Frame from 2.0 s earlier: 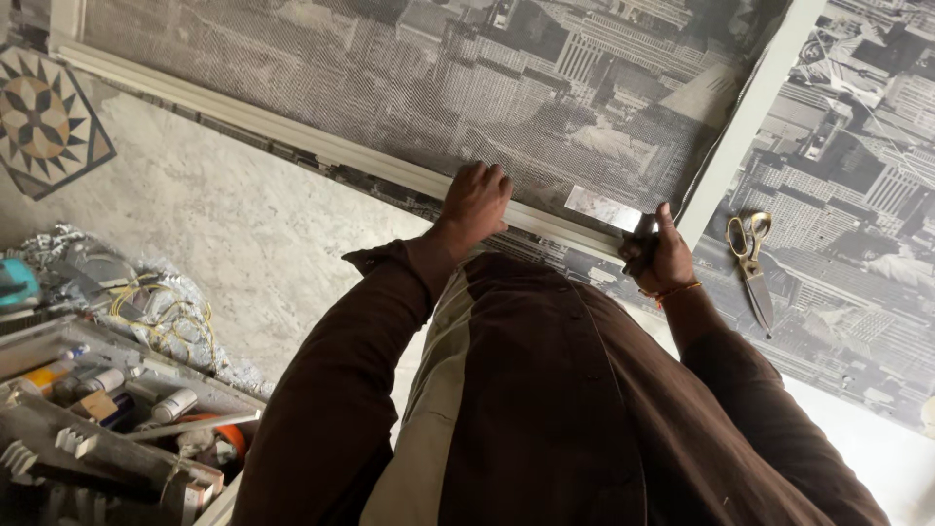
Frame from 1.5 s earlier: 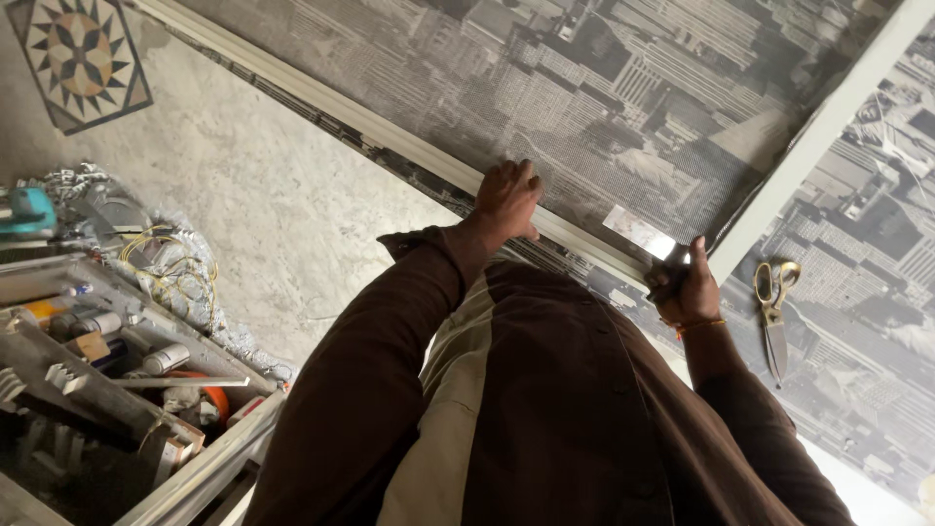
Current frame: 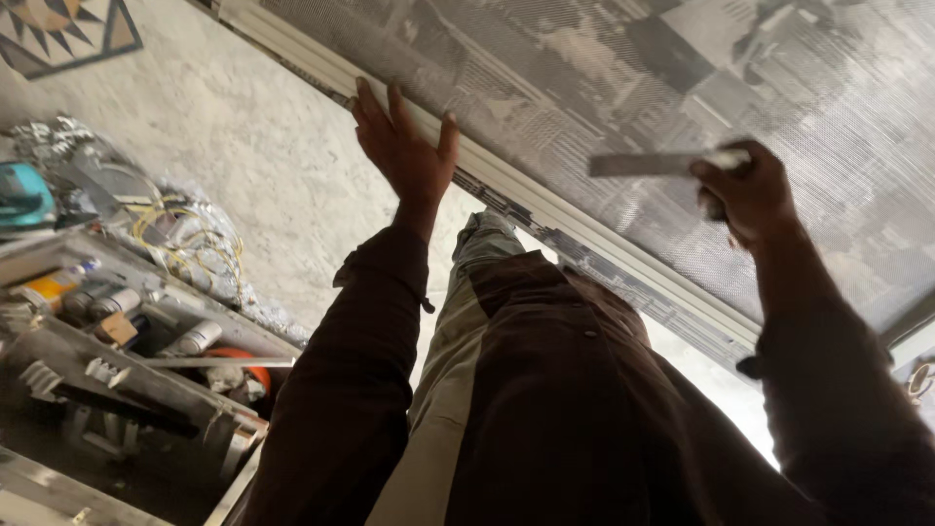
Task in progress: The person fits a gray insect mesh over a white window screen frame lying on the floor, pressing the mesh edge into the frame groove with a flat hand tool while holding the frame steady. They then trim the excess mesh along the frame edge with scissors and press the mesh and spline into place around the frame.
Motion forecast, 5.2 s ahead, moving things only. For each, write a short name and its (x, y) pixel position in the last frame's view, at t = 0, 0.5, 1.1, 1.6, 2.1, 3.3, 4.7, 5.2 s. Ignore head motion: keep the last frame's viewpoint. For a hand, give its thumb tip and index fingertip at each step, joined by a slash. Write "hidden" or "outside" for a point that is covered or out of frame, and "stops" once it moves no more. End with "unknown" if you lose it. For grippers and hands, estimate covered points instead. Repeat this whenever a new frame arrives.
metal try square with flat blade: (665, 165) (557, 108) (543, 108) (566, 134) (585, 151) (640, 202) (731, 266) (766, 253)
right hand: (702, 169)/(711, 163) (579, 85)/(593, 73) (553, 86)/(567, 81) (582, 122)/(594, 107) (597, 137)/(610, 124) (661, 200)/(671, 193) (745, 265)/(751, 260) (804, 248)/(810, 243)

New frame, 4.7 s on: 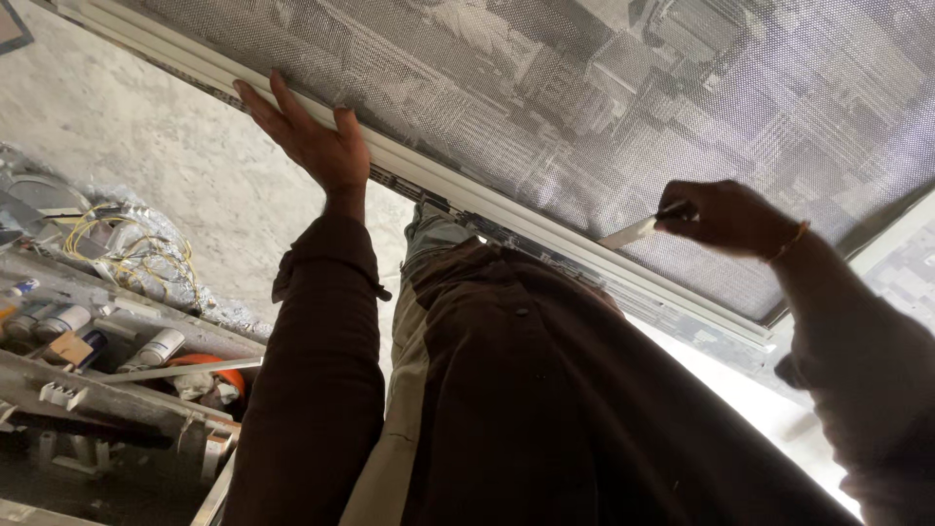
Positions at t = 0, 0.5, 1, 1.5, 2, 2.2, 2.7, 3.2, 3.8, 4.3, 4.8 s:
metal try square with flat blade: (643, 228) (678, 211) outside outside (215, 2) (251, 11) (301, 53) (355, 65) (437, 130) (483, 142) outside
left hand: (341, 110)/(268, 73) (345, 96)/(272, 73) (200, 24)/outside (184, 18)/outside (181, 19)/outside (184, 20)/outside (189, 21)/outside (188, 22)/outside (188, 21)/outside (185, 19)/outside outside
right hand: (654, 226)/(662, 220) (710, 204)/(717, 197) outside outside outside outside (310, 35)/(333, 19) (358, 65)/(380, 60) (444, 123)/(468, 118) (496, 133)/(511, 126) outside

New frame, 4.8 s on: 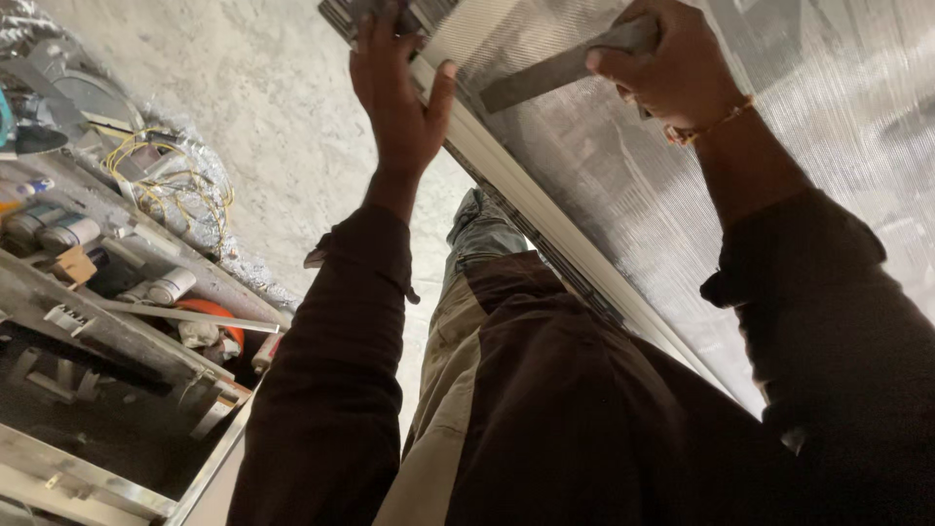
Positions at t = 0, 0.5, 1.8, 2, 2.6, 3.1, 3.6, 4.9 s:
metal try square with flat blade: (558, 70) (525, 57) (550, 82) (540, 93) (617, 225) (767, 410) (842, 496) (762, 413)
left hand: (449, 65)/(415, 33) (453, 76)/(424, 37) (454, 72)/(428, 42) (455, 73)/(430, 43) (442, 68)/(386, 7) (443, 102)/(356, 56) (664, 349)/(664, 282) (760, 408)/(751, 405)
right hand: (595, 60)/(615, 54) (554, 41)/(571, 16) (576, 81)/(592, 70) (564, 87)/(581, 74) (644, 230)/(652, 225) (777, 415)/(788, 406) (850, 499)/(854, 501) (807, 437)/(826, 442)

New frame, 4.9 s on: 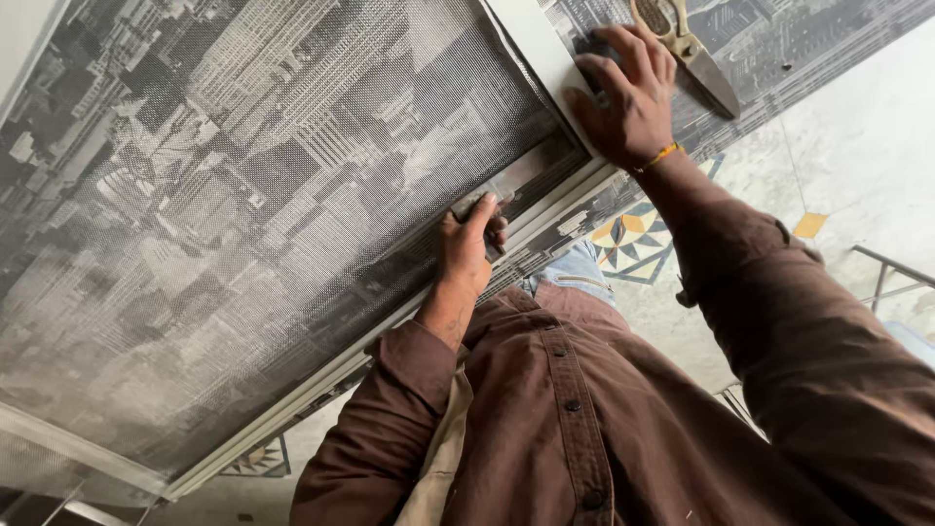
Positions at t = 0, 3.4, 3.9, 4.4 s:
metal try square with flat blade: (511, 178) (422, 107) (430, 69) (480, 32)
left hand: (489, 195)/(493, 198) (422, 138)/(434, 138) (428, 96)/(441, 101) (485, 44)/(473, 26)

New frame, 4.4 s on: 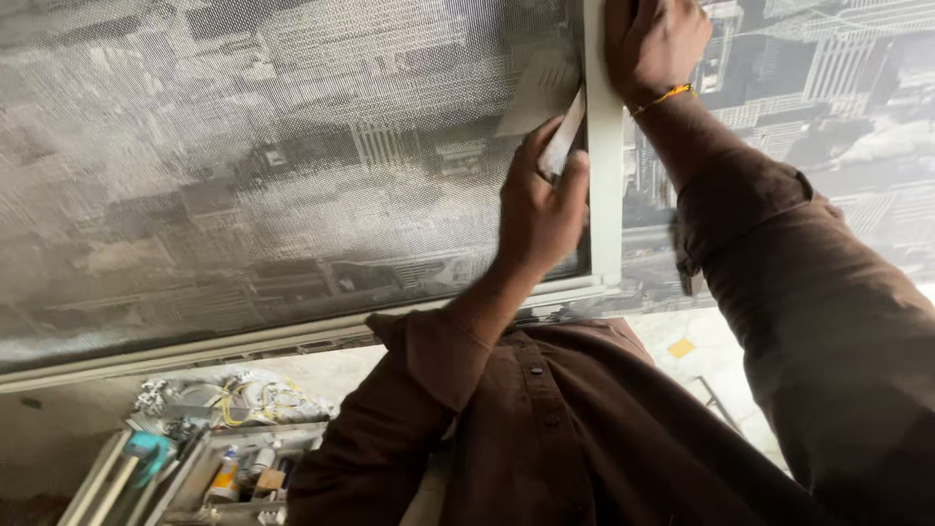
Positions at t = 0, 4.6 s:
metal try square with flat blade: (562, 137) outside
left hand: (563, 153)/(557, 125) outside

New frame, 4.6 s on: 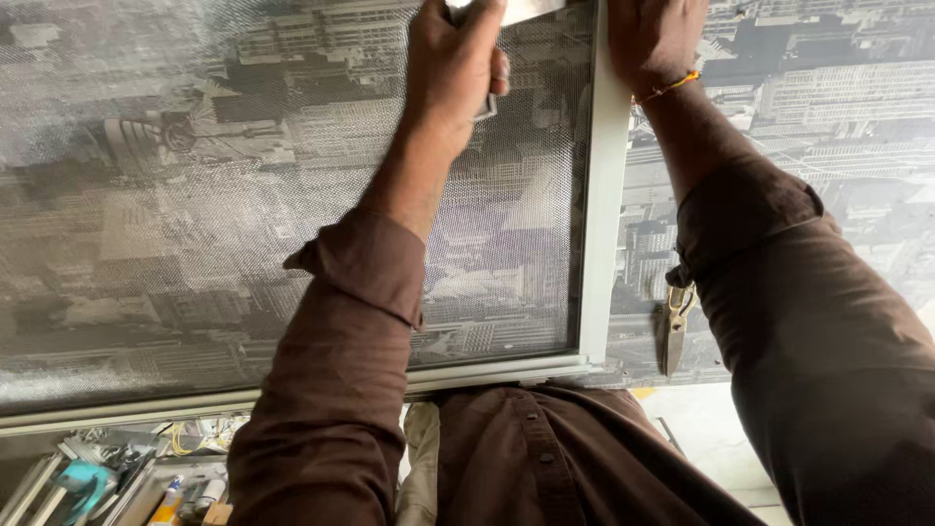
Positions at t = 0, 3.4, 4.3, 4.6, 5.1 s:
metal try square with flat blade: (511, 12) (511, 314) (569, 305) (516, 296) (521, 271)
left hand: outside/(509, 14) (508, 316)/(502, 303) (583, 304)/(585, 273) (527, 296)/(523, 259) (505, 274)/(483, 254)

